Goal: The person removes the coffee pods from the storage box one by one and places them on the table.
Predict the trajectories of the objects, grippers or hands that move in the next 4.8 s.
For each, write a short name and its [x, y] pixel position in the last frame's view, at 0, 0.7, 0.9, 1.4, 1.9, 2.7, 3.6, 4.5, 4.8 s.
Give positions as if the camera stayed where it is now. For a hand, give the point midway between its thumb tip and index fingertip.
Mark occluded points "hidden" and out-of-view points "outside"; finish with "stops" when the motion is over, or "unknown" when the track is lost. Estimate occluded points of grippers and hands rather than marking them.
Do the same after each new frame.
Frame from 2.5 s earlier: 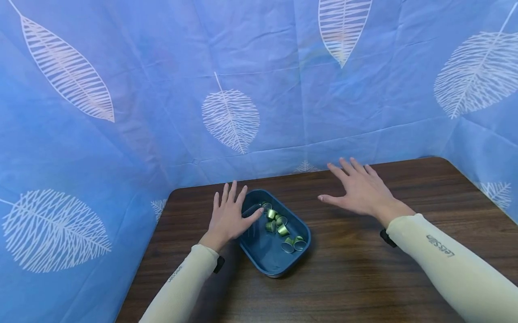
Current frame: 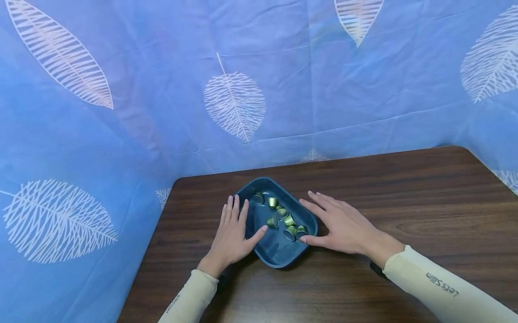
right hand: [306, 219] [303, 220] [300, 220] [293, 224] [293, 228] [292, 230] stops

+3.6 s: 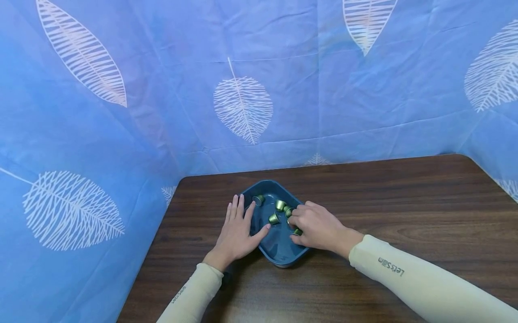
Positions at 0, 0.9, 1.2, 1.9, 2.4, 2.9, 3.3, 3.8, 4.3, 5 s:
green coffee pod with silver lid: [297, 231] [297, 232] [296, 232] [295, 235] [294, 234] [292, 234] [291, 235] [292, 232] [297, 223] [331, 206]
right hand: [298, 235] [297, 236] [297, 235] [295, 234] [295, 238] [296, 236] [295, 238] [297, 237] [303, 229] [339, 213]

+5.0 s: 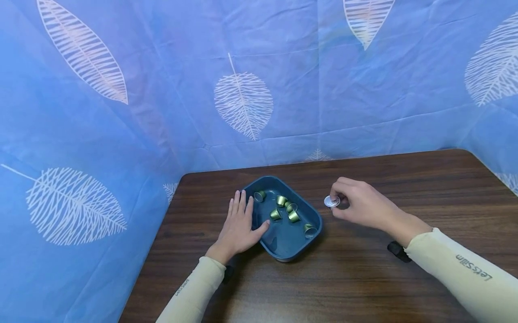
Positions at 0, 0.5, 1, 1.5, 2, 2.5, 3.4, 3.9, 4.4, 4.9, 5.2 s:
green coffee pod with silver lid: [332, 201] [357, 206] [369, 212] [383, 214] [391, 213] stops
right hand: [340, 207] [360, 209] [374, 217] [388, 220] [396, 218] [391, 216] [381, 207] [373, 204] [370, 204] [364, 205] [357, 203]

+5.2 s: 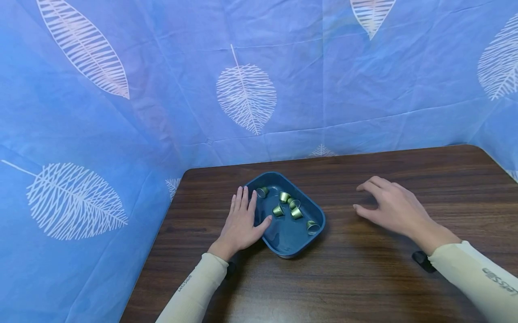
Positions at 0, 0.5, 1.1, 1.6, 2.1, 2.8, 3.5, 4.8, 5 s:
right hand: [362, 200] [351, 200] [338, 201] [314, 205] [296, 219] [292, 229] [292, 218] [301, 221] [299, 220]

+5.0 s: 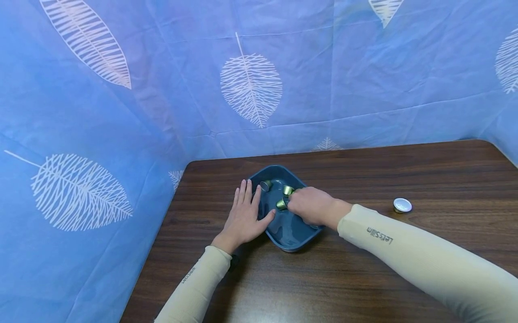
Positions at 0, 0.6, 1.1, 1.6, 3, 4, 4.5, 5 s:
green coffee pod with silver lid: hidden hidden [303, 194] [330, 179] [356, 191] [363, 196] [361, 199] [360, 204]
right hand: [304, 213] [302, 215] [301, 195] [329, 180] [356, 191] [364, 199] [362, 202] [361, 207]

